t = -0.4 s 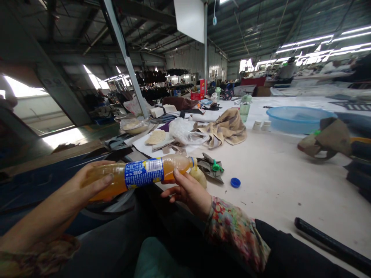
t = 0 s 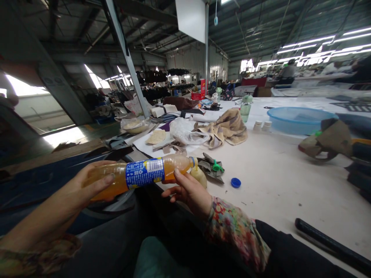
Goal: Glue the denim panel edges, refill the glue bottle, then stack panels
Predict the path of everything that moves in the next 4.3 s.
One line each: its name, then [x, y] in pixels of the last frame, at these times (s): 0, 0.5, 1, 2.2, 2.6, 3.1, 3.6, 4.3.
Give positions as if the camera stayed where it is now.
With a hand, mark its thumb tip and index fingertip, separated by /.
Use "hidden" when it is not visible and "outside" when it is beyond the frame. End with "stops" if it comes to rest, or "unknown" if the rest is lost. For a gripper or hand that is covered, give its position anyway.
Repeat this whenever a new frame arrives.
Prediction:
left hand: [118, 174]/[113, 164] [118, 173]/[114, 163] [119, 173]/[115, 163] [117, 171]/[113, 160] [118, 170]/[114, 159] [119, 171]/[113, 159] [118, 170]/[113, 159] [116, 170]/[110, 157]

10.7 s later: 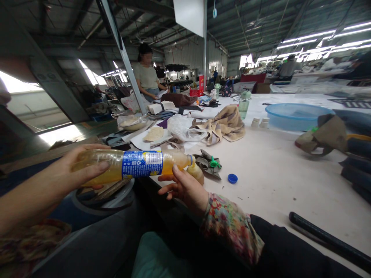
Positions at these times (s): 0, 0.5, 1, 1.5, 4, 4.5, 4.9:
plastic drink bottle with blue label: [139, 164] [139, 164] [139, 164] [139, 165] [142, 185] [141, 189] [141, 191]
right hand: [172, 165]/[163, 170] [172, 165]/[163, 170] [172, 165]/[163, 170] [172, 165]/[163, 170] [173, 171]/[165, 178] [171, 175]/[163, 182] [171, 176]/[164, 184]

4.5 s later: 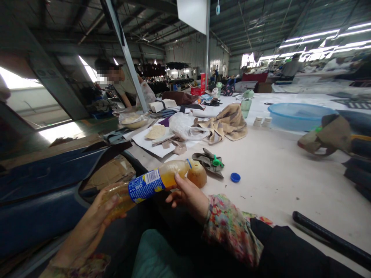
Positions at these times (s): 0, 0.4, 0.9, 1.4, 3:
plastic drink bottle with blue label: [145, 186] [144, 188] [149, 163] [139, 68] [151, 194]
right hand: [175, 173]/[166, 180] [174, 173]/[167, 182] [152, 219]/[152, 222] [236, 184]/[234, 179] [234, 181]/[233, 170]

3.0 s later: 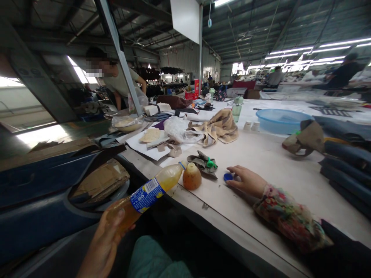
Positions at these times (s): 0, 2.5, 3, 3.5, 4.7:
plastic drink bottle with blue label: [146, 197] hidden hidden [164, 123] hidden
blue bottle cap: [228, 178] [183, 167] [183, 157] [207, 68] hidden
right hand: [227, 181]/[226, 171] [192, 174]/[186, 168] [178, 156]/[189, 164] [199, 84]/[203, 89] unknown

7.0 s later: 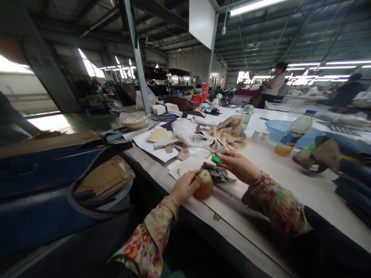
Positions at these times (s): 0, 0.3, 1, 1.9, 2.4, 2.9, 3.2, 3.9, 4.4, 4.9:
small round glue squeeze bottle: [203, 185] [203, 185] [204, 187] [199, 190] [205, 211] [192, 201] [195, 205] [188, 200] [191, 201] [190, 205]
green nozzle cap: [217, 158] [207, 167] [205, 171] [207, 165] [212, 182] [211, 173] [211, 184] [209, 176] [208, 179] [202, 189]
left hand: [202, 179]/[202, 173] [209, 190]/[202, 175] [208, 191]/[203, 176] [187, 188]/[193, 180] [191, 194]/[219, 209] [195, 207]/[175, 188] [179, 187]/[198, 188] [181, 195]/[181, 184] [177, 188]/[189, 188] [174, 192]/[186, 191]
right hand: [217, 156]/[217, 156] [207, 165]/[208, 164] [206, 173]/[205, 171] [197, 191]/[195, 175] [217, 186]/[205, 181] [206, 174]/[200, 177] [209, 190]/[202, 182] [208, 177]/[202, 179] [205, 186]/[200, 182] [201, 192]/[196, 186]

